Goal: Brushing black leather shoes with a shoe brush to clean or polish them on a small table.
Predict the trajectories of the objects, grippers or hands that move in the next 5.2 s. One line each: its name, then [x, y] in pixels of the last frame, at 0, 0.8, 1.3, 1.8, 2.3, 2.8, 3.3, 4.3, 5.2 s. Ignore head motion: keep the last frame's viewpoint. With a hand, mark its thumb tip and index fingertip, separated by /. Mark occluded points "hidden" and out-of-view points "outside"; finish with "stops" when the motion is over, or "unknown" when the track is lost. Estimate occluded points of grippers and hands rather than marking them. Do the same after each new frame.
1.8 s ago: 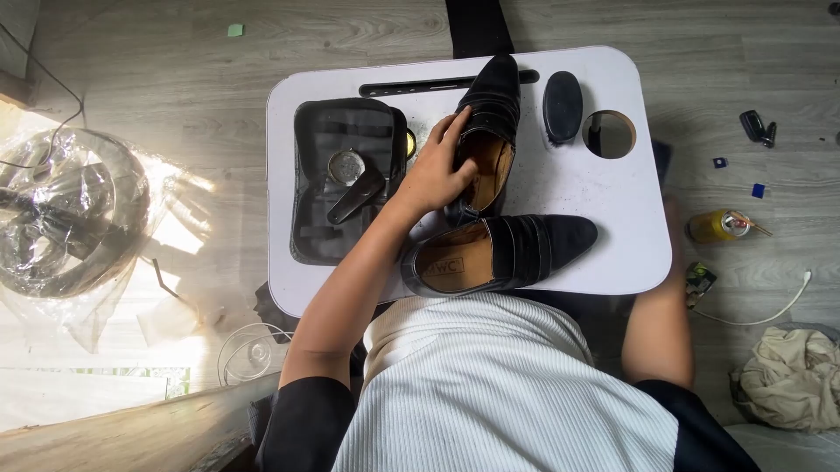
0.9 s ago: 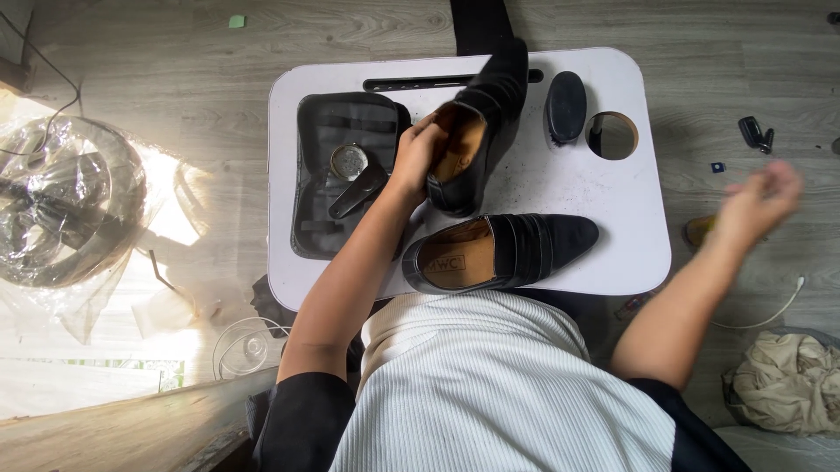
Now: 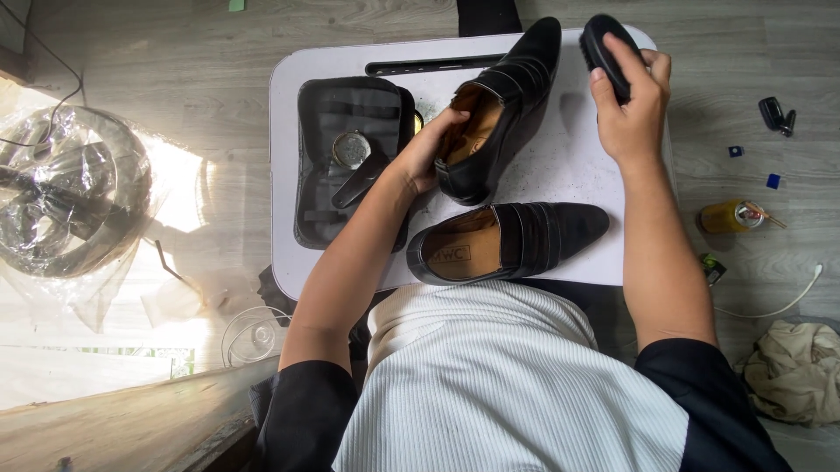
black leather loafer: [499, 115] [502, 139] [503, 136] [496, 137] [498, 137] [491, 151] stops
black oval shoe brush: [610, 56] [551, 95] [575, 80] [550, 102] [574, 83] [561, 82] [561, 86] [575, 79] [555, 99]
small round shoe polish tin: [350, 149] [350, 149] [350, 149] [350, 149] [350, 149] hidden hidden [448, 110] [481, 119]
left hand: [467, 114]/[478, 120] [484, 128]/[492, 100] [486, 130]/[493, 101] [482, 129]/[490, 100] [484, 130]/[489, 101] [399, 108]/[395, 112] [352, 125]/[345, 123] [426, 94]/[449, 69] [464, 117]/[482, 86]
right hand: [595, 79]/[604, 45] [545, 115]/[547, 76] [563, 102]/[567, 61] [549, 129]/[549, 84] [563, 107]/[571, 65] [551, 104]/[558, 65] [549, 106]/[559, 67] [560, 105]/[595, 54] [543, 132]/[581, 63]

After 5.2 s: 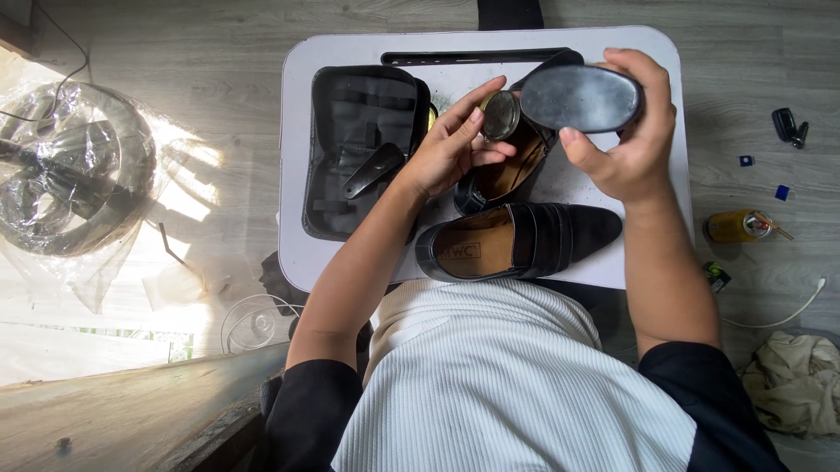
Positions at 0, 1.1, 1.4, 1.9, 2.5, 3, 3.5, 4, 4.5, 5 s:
black oval shoe brush: [580, 98] [518, 126] [522, 130] [543, 114] [559, 99] [535, 113] [526, 122] [528, 129] [548, 114] [555, 113]
small round shoe polish tin: [499, 115] [485, 110] [488, 109] [486, 111] [484, 105] [490, 110] stops
left hand: [482, 113]/[501, 81] [477, 111]/[495, 80] [478, 109]/[496, 82] [466, 93]/[495, 81] [469, 101]/[483, 76] [477, 112]/[491, 81] [488, 116]/[495, 85] [488, 116]/[500, 80] [480, 105]/[502, 79] [469, 98]/[502, 80]
right hand: [565, 131]/[610, 61] [516, 149]/[500, 142] [518, 154]/[510, 139] [538, 145]/[557, 91] [560, 124]/[589, 71] [520, 146]/[547, 115] [508, 151]/[530, 129] [517, 153]/[527, 138] [548, 146]/[568, 96] [561, 145]/[586, 81]

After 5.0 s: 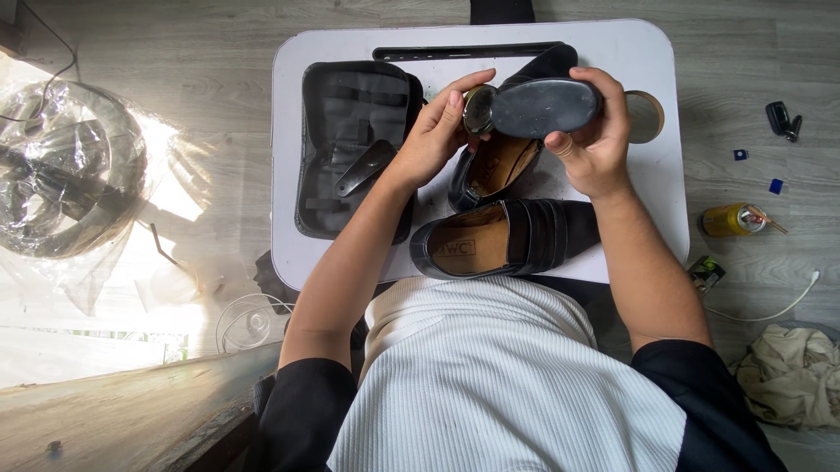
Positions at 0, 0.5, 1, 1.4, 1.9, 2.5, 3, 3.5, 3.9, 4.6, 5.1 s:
black leather loafer: [504, 146] [504, 146] [504, 146] [504, 146] [504, 146] [504, 146] [504, 146] [504, 146] [504, 146] [504, 146] [529, 121]
black oval shoe brush: [546, 108] [524, 106] [534, 100] [535, 99] [518, 114] [516, 116] [529, 110] [548, 95] [597, 57] [621, 47] [635, 42]
small round shoe polish tin: [479, 109] [475, 103] [471, 103] [480, 99] [479, 102] [479, 103] [482, 109] [483, 109] [438, 88] [463, 122] [463, 114]
left hand: [459, 94]/[492, 75] [453, 87]/[486, 73] [446, 85]/[478, 73] [468, 103]/[478, 69] [484, 119]/[483, 81] [482, 122]/[483, 86] [474, 117]/[487, 79] [471, 110]/[492, 78] [456, 95]/[439, 55] [466, 118]/[459, 93] [475, 127]/[466, 142]
right hand: [552, 140]/[577, 75] [524, 135]/[546, 104] [533, 123]/[566, 109] [533, 118]/[562, 103] [517, 133]/[534, 131] [514, 139]/[532, 133] [526, 134]/[552, 119] [554, 107]/[583, 73] [604, 69]/[635, 46] [622, 61]/[661, 41] [637, 66]/[677, 49]

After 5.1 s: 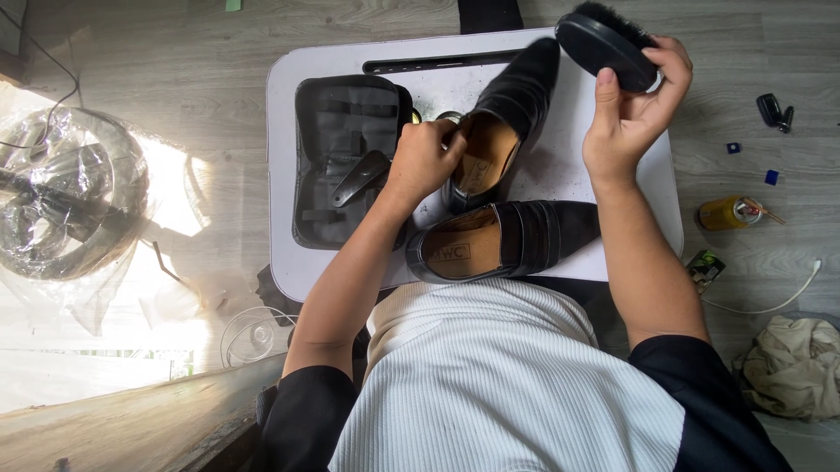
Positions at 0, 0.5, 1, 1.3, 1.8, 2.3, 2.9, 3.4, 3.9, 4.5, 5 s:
black leather loafer: [503, 127] [453, 73] [467, 101] [471, 105] [469, 101] [485, 106] [473, 98] [492, 93] [483, 93] [487, 105] [478, 96]
black oval shoe brush: [608, 47] [613, 53] [564, 105] [523, 136] [547, 109] [555, 103] [523, 140] [532, 112] [499, 140] [520, 123] [508, 138]
left hand: [462, 134]/[455, 149] [429, 94]/[430, 69] [448, 119]/[462, 127] [454, 124]/[457, 131] [453, 126]/[451, 133] [457, 134]/[462, 143] [450, 130]/[449, 137] [454, 130]/[458, 140] [453, 131]/[455, 136] [462, 141]/[459, 146] [457, 134]/[459, 137]
right hand: [611, 70]/[647, 53] [602, 87]/[636, 88] [567, 127]/[597, 96] [502, 161]/[535, 99] [524, 123]/[554, 80] [521, 123]/[559, 76] [504, 159]/[524, 99] [509, 133]/[543, 75] [500, 162]/[502, 130] [512, 156]/[521, 119] [513, 164]/[516, 127]

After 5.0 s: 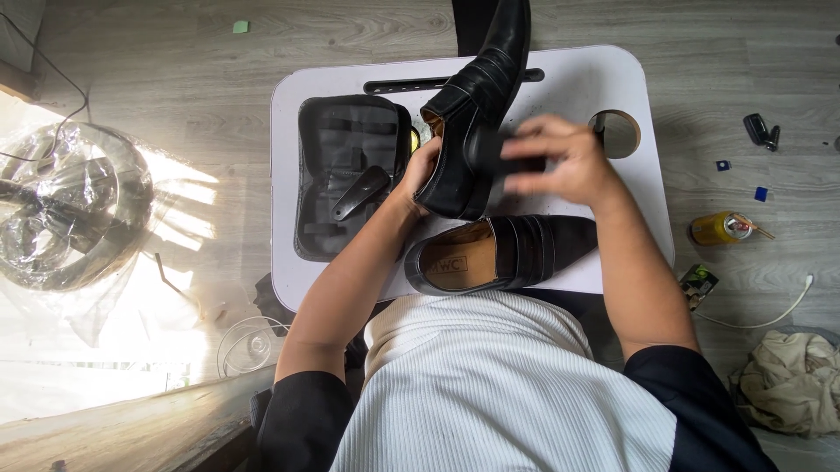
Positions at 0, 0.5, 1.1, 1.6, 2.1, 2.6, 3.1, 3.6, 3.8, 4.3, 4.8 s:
black leather loafer: [474, 111] [473, 109] [474, 107] [485, 116] [489, 119] [493, 122] [491, 119] [494, 121] [492, 122] [494, 123] [500, 131]
black oval shoe brush: [503, 151] [511, 134] [512, 129] [517, 133] [509, 147] [511, 143] [514, 140] [526, 130] [512, 158] [516, 153] [546, 125]
left hand: [454, 147]/[456, 150] [457, 145]/[459, 150] [456, 144]/[458, 148] [463, 156]/[467, 150] [467, 165]/[471, 141] [463, 160]/[468, 143] [461, 159]/[466, 145] [462, 158]/[467, 143] [463, 157]/[468, 142] [463, 155]/[465, 140] [473, 156]/[475, 149]
right hand: [508, 175]/[510, 141] [505, 176]/[509, 137] [503, 172]/[508, 134] [514, 167]/[518, 127] [511, 186]/[508, 144] [512, 173]/[512, 133] [509, 178]/[512, 136] [519, 167]/[521, 126] [517, 190]/[514, 149] [517, 180]/[515, 140] [541, 168]/[544, 128]

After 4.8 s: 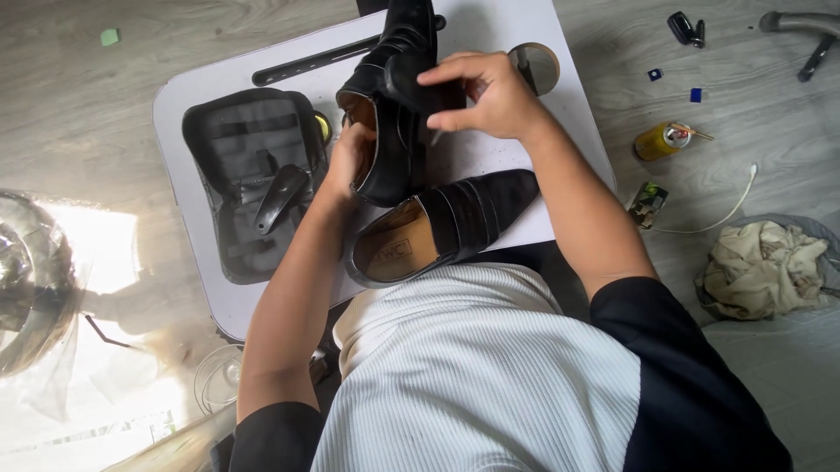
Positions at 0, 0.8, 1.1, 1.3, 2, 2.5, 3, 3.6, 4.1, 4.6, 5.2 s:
black leather loafer: [391, 98] [375, 95] [368, 97] [375, 94] [384, 90] [376, 89] [385, 89] stops
black oval shoe brush: [423, 85] [398, 110] [397, 94] [400, 140] [401, 144] [398, 77] [400, 147] [413, 66] [407, 131] [408, 130] [423, 59]
left hand: [370, 133]/[371, 124] [350, 135]/[354, 139] [347, 139]/[354, 142] [353, 137]/[359, 140] [362, 141]/[366, 122] stops
right hand: [433, 133]/[421, 89] [404, 147]/[392, 102] [402, 132]/[396, 87] [412, 167]/[395, 128] [417, 170]/[396, 131] [407, 128]/[398, 79] [414, 169]/[397, 126] [414, 116]/[410, 65] [419, 164]/[403, 121] [420, 158]/[403, 117] [418, 116]/[411, 64]

